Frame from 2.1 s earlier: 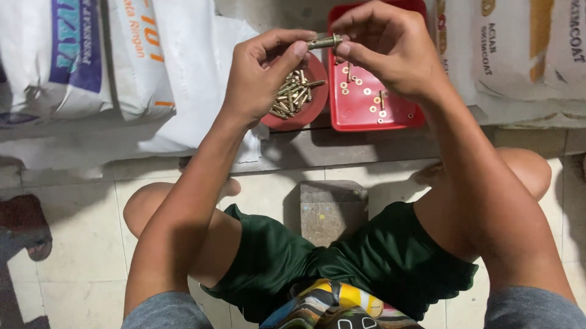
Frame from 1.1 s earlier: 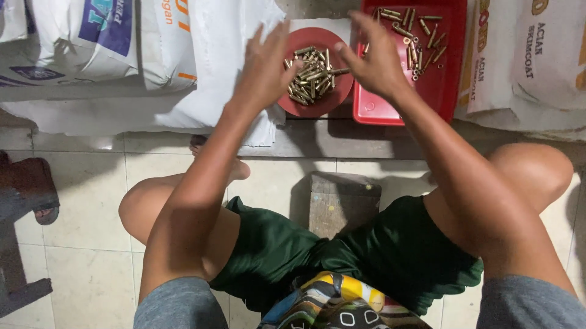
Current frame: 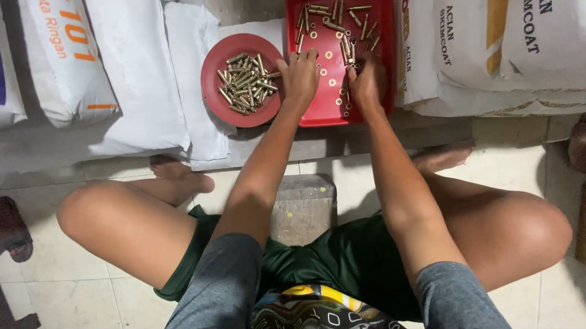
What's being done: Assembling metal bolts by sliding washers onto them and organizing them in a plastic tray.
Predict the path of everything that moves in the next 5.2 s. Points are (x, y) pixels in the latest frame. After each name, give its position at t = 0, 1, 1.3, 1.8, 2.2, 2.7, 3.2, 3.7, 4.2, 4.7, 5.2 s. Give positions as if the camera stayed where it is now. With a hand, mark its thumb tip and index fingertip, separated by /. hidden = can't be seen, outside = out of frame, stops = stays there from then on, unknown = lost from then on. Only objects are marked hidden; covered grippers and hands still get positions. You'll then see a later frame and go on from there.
brass anchor sleeve: hidden (319, 58) (285, 49) (310, 73) (331, 75) (328, 66) (299, 78) (307, 97) (308, 72) (313, 68) (324, 62)
left hand: (317, 69)/(313, 54) (315, 69)/(323, 64) (283, 70)/(294, 53) (305, 80)/(307, 84) (322, 83)/(342, 69) (326, 67)/(336, 47) (296, 89)/(299, 82) (304, 103)/(308, 100) (307, 78)/(309, 74) (311, 79)/(317, 66) (331, 47)/(324, 31)
right hand: (350, 70)/(364, 58) (366, 33)/(364, 25) outside (355, 67)/(353, 56) (355, 60)/(360, 46) (359, 63)/(358, 57) (352, 64)/(359, 55) (347, 64)/(361, 59) (352, 87)/(354, 89) (353, 79)/(353, 73) (341, 96)/(343, 88)

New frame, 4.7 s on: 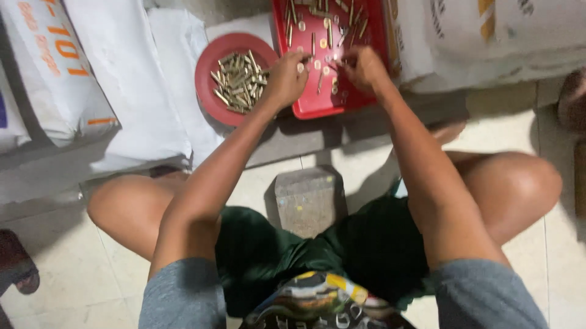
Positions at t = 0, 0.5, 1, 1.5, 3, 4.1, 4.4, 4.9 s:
brass anchor sleeve: (305, 59) (314, 53) (322, 47) (318, 37) (294, 53) (279, 77) (251, 33) (256, 43)
threaded brass bolt: hidden hidden hidden hidden hidden hidden (309, 34) (321, 28)
left hand: (304, 70)/(308, 56) (318, 38)/(310, 23) (320, 44)/(320, 41) (306, 42)/(310, 38) (292, 67)/(294, 48) (275, 90)/(294, 69) (245, 45)/(253, 23) (252, 54)/(254, 31)
right hand: (345, 67)/(343, 61) (334, 85)/(335, 78) (349, 68)/(343, 68) (332, 27)/(323, 24) (301, 47)/(297, 42) (300, 35)/(300, 33) (319, 53)/(311, 30) (320, 52)/(321, 31)

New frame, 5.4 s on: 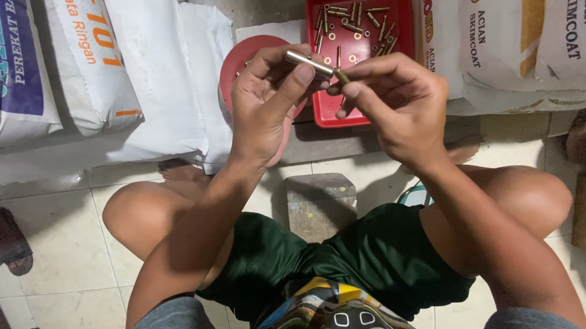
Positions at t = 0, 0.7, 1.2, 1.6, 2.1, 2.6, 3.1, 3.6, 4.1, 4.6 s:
brass anchor sleeve: (309, 63) (331, 71) (341, 63) (333, 67) (318, 68) (326, 97) (317, 99) (317, 100) (317, 100) (318, 83)
threaded brass bolt: (342, 78) (348, 74) (341, 50) hidden hidden hidden hidden hidden hidden hidden
left hand: (305, 76)/(304, 51) (337, 87)/(331, 64) (344, 86)/(341, 73) (332, 89)/(329, 69) (320, 92)/(320, 77) (316, 107)/(320, 93) (308, 109)/(311, 95) (307, 109)/(312, 95) (307, 110)/(312, 96) (311, 98)/(313, 79)
right hand: (347, 90)/(350, 75) (360, 80)/(368, 37) (356, 101)/(339, 52) (334, 116)/(337, 56) (335, 103)/(326, 56) (354, 112)/(362, 100) (361, 105)/(363, 100) (347, 85)/(354, 80) (355, 83)/(355, 79) (340, 62)/(340, 48)

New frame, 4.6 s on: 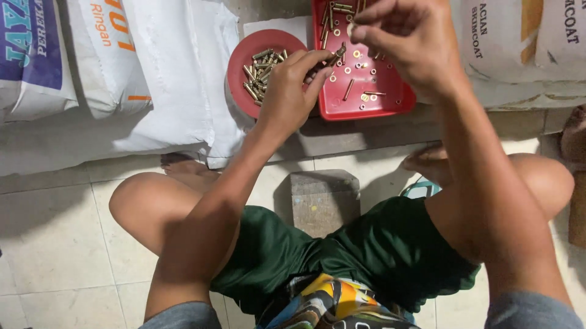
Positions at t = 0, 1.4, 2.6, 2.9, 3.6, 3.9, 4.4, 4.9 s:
brass anchor sleeve: (335, 58) (328, 44) (332, 70) (328, 70) (341, 42) (353, 54) (355, 57) (359, 58)
flat brass washer: (353, 30) (335, 35) (342, 66) (338, 66) (352, 36) (364, 51) (366, 54) (370, 55)
small hex nut: hidden hidden hidden hidden (394, 11) (371, 48) (372, 50) (375, 52)
left hand: (328, 72)/(331, 54) (324, 59)/(328, 37) (324, 81)/(329, 66) (321, 79)/(326, 66) (332, 58)/(336, 37) (340, 67)/(348, 50) (343, 68)/(350, 51) (346, 69)/(353, 53)
right hand: (358, 35)/(359, 22) (356, 18)/(356, 22) (350, 42)/(344, 22) (348, 43)/(346, 38) (400, 22)/(399, 1) (380, 61)/(373, 38) (377, 59)/(381, 44) (383, 61)/(382, 41)

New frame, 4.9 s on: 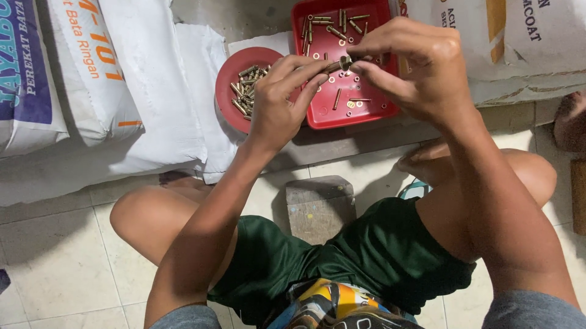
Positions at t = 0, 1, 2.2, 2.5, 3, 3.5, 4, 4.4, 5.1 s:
left hand: (322, 78)/(327, 61) (323, 77)/(327, 60) (328, 79)/(332, 63) (326, 78)/(331, 62) (330, 81)/(334, 64) (327, 80)/(330, 64) (324, 78)/(330, 62) (331, 81)/(338, 66) (331, 84)/(336, 69)
right hand: (357, 68)/(353, 50) (354, 63)/(352, 43) (354, 61)/(353, 45) (356, 62)/(354, 45) (359, 63)/(356, 43) (361, 68)/(349, 47) (365, 72)/(350, 49) (354, 66)/(365, 49) (374, 31)/(379, 54)

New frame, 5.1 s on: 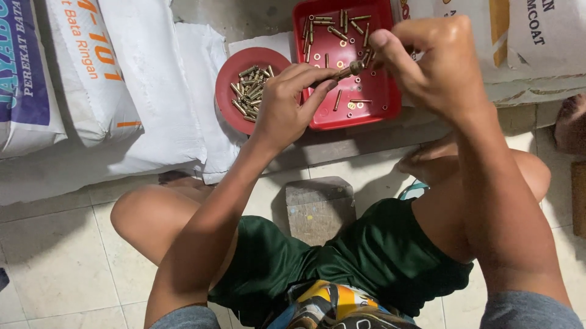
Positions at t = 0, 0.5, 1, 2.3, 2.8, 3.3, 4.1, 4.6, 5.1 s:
brass anchor sleeve: (344, 73) (313, 73) (259, 76) (244, 76) hidden hidden hidden hidden hidden
flat brass washer: (354, 68) (324, 69) hidden (254, 69) hidden hidden hidden hidden hidden
small hex nut: (359, 66) (328, 68) hidden hidden hidden hidden hidden hidden hidden
threaded brass bolt: (361, 101) (361, 101) (361, 101) (361, 101) (361, 101) (361, 101) (351, 93) (363, 81) hidden
left hand: (331, 86)/(336, 71) (301, 83)/(305, 72) (250, 87)/(251, 77) (235, 90)/(234, 80) (244, 88)/(223, 55) (279, 77)/(273, 50) (331, 92)/(334, 81) (330, 89)/(331, 80) (321, 70)/(328, 66)
right hand: (374, 34)/(379, 56) (339, 74)/(332, 59) (276, 74)/(285, 77) (264, 70)/(262, 67) (272, 51)/(275, 45) (339, 46)/(340, 40) (358, 100)/(354, 91) (371, 81)/(365, 79) (365, 80)/(366, 81)

